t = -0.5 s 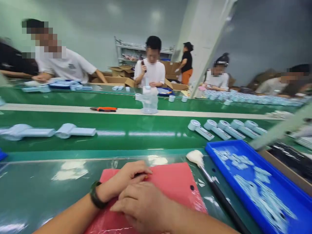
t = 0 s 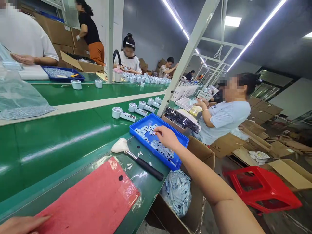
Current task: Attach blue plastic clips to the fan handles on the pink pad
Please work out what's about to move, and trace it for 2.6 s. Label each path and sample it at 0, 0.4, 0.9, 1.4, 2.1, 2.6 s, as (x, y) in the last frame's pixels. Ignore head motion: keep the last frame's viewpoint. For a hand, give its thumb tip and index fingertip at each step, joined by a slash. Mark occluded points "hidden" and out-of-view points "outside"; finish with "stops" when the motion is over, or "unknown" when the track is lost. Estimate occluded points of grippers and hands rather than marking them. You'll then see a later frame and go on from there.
small blue plastic clip: hidden (155, 133) (94, 202) (95, 204) outside outside
right hand: (156, 134)/(152, 134) (158, 136)/(155, 136) (110, 193)/(95, 199) (102, 197)/(94, 202) outside outside

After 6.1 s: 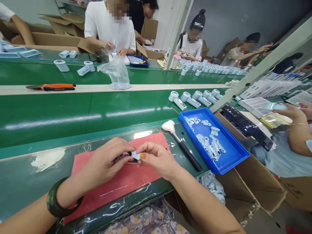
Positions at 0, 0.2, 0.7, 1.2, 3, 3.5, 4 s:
light blue fan handle: (126, 157) (126, 157) (125, 159) (129, 170) (171, 99) stops
small blue plastic clip: (136, 155) (136, 152) (134, 157) (135, 168) hidden hidden hidden
small blue plastic clip: hidden hidden hidden hidden hidden (196, 120) (169, 132)
left hand: (131, 155)/(136, 154) (132, 152)/(135, 153) (127, 157)/(131, 156) (125, 173)/(130, 168) unknown
right hand: (137, 158)/(136, 154) (136, 155)/(133, 153) (135, 159)/(133, 158) (135, 174)/(126, 162) (191, 113)/(190, 110) (195, 123)/(195, 120) (171, 131)/(168, 126)

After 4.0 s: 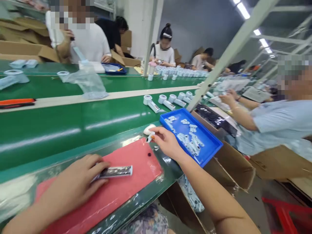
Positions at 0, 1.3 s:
light blue fan handle: (110, 173) (103, 175)
small blue plastic clip: (150, 137) (108, 172)
right hand: (152, 135)/(148, 131) (107, 178)/(107, 174)

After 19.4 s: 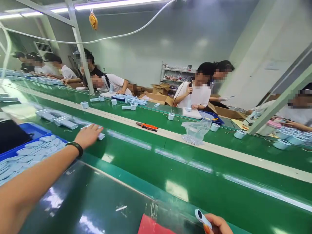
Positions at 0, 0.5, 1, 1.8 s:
light blue fan handle: (96, 133) hidden hidden outside
small blue plastic clip: hidden (199, 212) (206, 219) outside

